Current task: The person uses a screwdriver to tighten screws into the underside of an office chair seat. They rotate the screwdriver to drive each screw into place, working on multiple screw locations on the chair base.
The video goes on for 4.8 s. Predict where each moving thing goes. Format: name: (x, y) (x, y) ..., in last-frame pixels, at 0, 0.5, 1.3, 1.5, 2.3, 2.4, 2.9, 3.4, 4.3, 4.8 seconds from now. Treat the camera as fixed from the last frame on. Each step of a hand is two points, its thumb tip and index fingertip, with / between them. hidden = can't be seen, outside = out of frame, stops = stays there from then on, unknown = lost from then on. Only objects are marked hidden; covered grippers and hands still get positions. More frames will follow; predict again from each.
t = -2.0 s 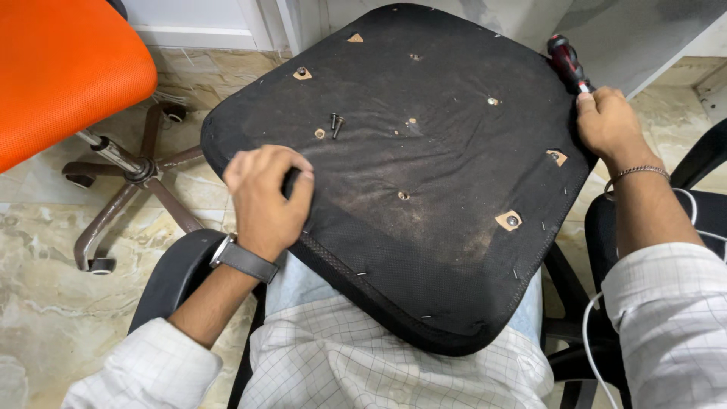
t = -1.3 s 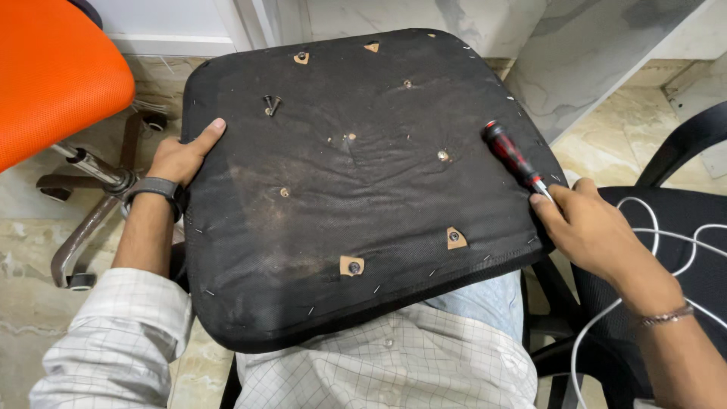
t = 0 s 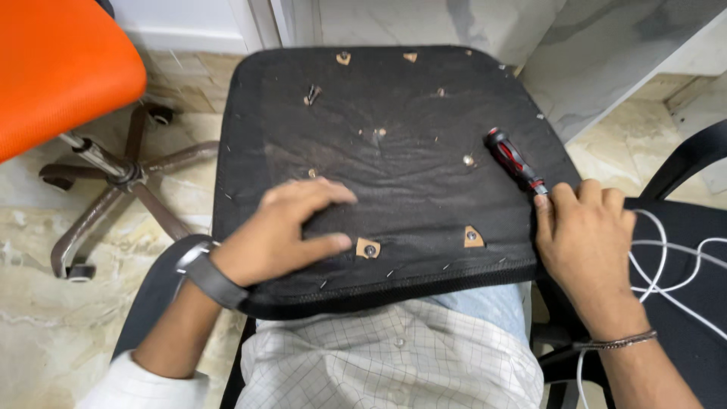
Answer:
black office chair seat: (392, 180) (384, 160) stops
red and black screwdriver: (523, 169) (479, 128) (425, 173) (419, 174) (402, 194) (404, 191) (415, 190) (406, 175) (393, 180) (400, 192)
left hand: (346, 245)/(351, 199) (371, 250)/(367, 243) (370, 258)/(358, 244) (370, 259)/(356, 246) (375, 252)/(358, 244) (376, 257)/(358, 246) stops
right hand: (539, 200)/(560, 207) (469, 155)/(469, 173) (379, 220)/(379, 228) (378, 223)/(379, 230) (368, 244)/(378, 233) (370, 241)/(380, 232) (370, 238)/(379, 233) (373, 230)/(379, 227) (363, 238)/(372, 234) (369, 241)/(371, 232)

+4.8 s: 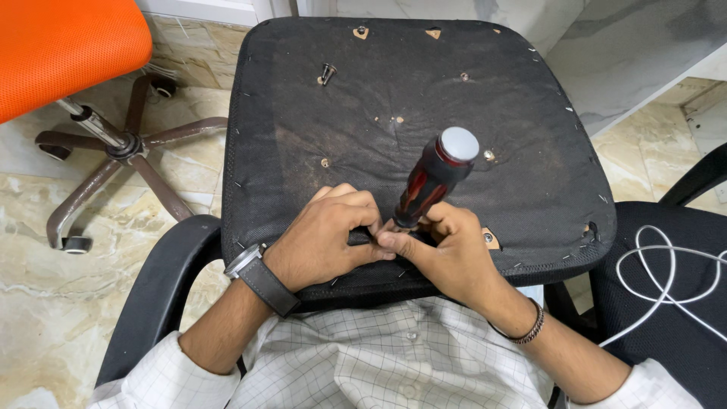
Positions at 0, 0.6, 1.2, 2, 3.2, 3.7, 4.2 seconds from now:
red and black screwdriver: (423, 191) (394, 199) (442, 137) (469, 163) (408, 179) (423, 177) (443, 205)
left hand: (395, 258)/(373, 244) (395, 259)/(382, 231) (392, 260)/(374, 244) (385, 258)/(373, 241) (376, 260)/(375, 238) (388, 263)/(374, 243) (387, 265)/(373, 251)
right hand: (387, 240)/(390, 231) (383, 244)/(387, 237) (411, 212)/(404, 215) (405, 221)/(403, 215) (377, 248)/(384, 243) (379, 246)/(384, 232) (390, 245)/(385, 239)

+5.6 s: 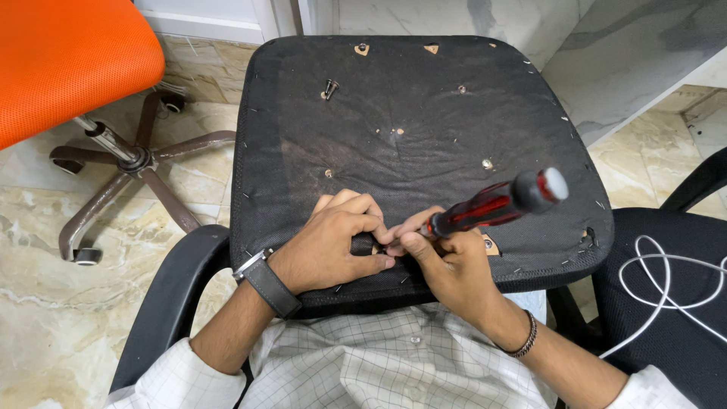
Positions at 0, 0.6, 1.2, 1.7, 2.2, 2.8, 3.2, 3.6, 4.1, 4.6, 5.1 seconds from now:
red and black screwdriver: (468, 215) (459, 215) (455, 221) (458, 224) (452, 245) (443, 209) (441, 195) (442, 204) (423, 207) (435, 193) (420, 195)
right hand: (405, 235)/(394, 238) (398, 237)/(390, 247) (393, 244)/(388, 252) (393, 250)/(397, 244) (391, 257)/(395, 251) (390, 244)/(389, 240) (394, 236)/(394, 233) (392, 241)/(390, 235) (386, 246)/(388, 242) (391, 243)/(396, 235) (394, 245)/(389, 233)

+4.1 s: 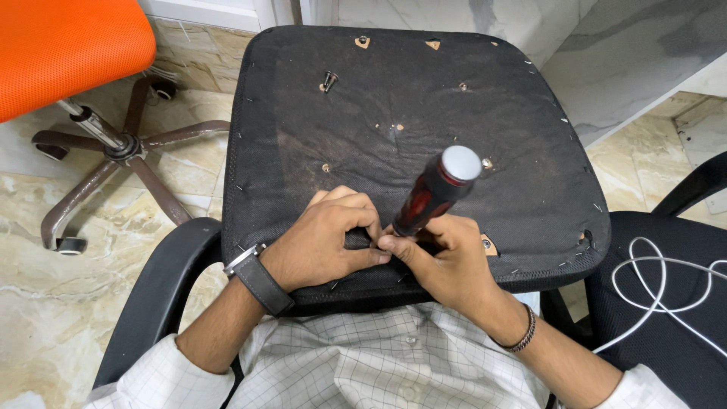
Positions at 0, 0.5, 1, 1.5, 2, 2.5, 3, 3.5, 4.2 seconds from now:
red and black screwdriver: (424, 203) (436, 189) (421, 191) (434, 177) (432, 215) (468, 182) (468, 173) (473, 204) (443, 196)
left hand: (388, 263)/(373, 249) (391, 263)/(373, 248) (391, 262)/(371, 245) (391, 265)/(373, 244) (390, 258)/(374, 245) (392, 244)/(379, 236) (392, 250)/(379, 245) (361, 244)/(373, 242) (378, 256)/(372, 247)
right hand: (385, 242)/(388, 237) (390, 239)/(396, 231) (394, 240)/(388, 229) (402, 229)/(387, 229) (385, 249)/(384, 241) (407, 223)/(404, 218) (408, 220)/(406, 216) (400, 234)/(389, 235) (393, 238)/(389, 234)

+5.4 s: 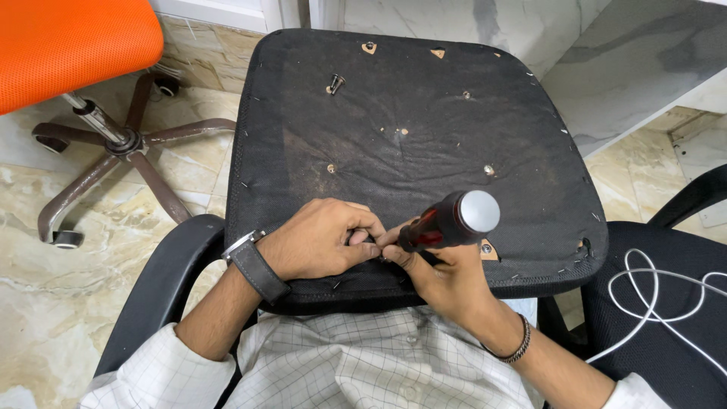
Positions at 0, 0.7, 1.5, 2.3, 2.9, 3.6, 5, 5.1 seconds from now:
red and black screwdriver: (434, 228) (411, 244) (443, 219) (413, 229) (427, 203) (418, 228) (411, 206) (417, 202)
left hand: (374, 252)/(380, 244) (378, 253)/(379, 244) (381, 265)/(386, 248) (379, 266)/(363, 257) (373, 266)/(377, 255) (385, 266)/(378, 254) (389, 268)/(370, 256) (386, 268)/(377, 251)

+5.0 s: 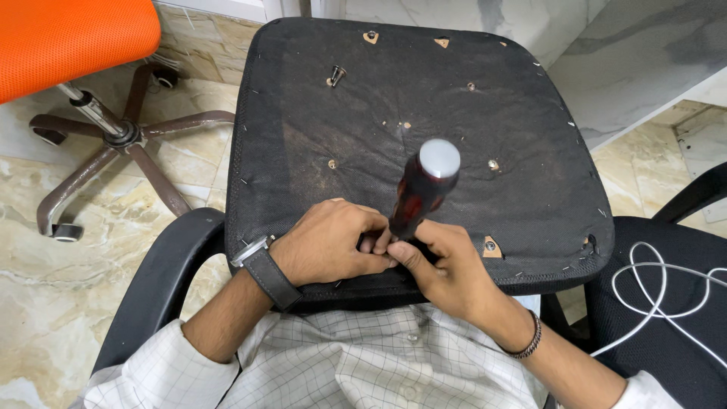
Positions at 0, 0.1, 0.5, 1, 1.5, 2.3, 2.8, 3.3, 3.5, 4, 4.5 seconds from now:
red and black screwdriver: (413, 202) (420, 198) (448, 227) (436, 245) (432, 238) (445, 237) (431, 241) (367, 234) (424, 206) (451, 203) (433, 230)
left hand: (390, 264)/(372, 252) (388, 264)/(379, 248) (387, 264)/(369, 256) (394, 277)/(384, 250) (399, 269)/(385, 246) (401, 270)/(384, 245) (400, 270)/(380, 245) (387, 256)/(391, 237) (388, 261)/(384, 240) (401, 270)/(380, 253) (401, 263)/(379, 250)
right hand: (388, 252)/(385, 246) (385, 252)/(385, 248) (391, 256)/(385, 253) (387, 260)/(396, 251) (389, 260)/(391, 250) (393, 256)/(398, 246) (389, 260)/(393, 248) (385, 259)/(390, 244) (392, 250)/(402, 235) (400, 239)/(409, 236) (396, 254)/(396, 241)

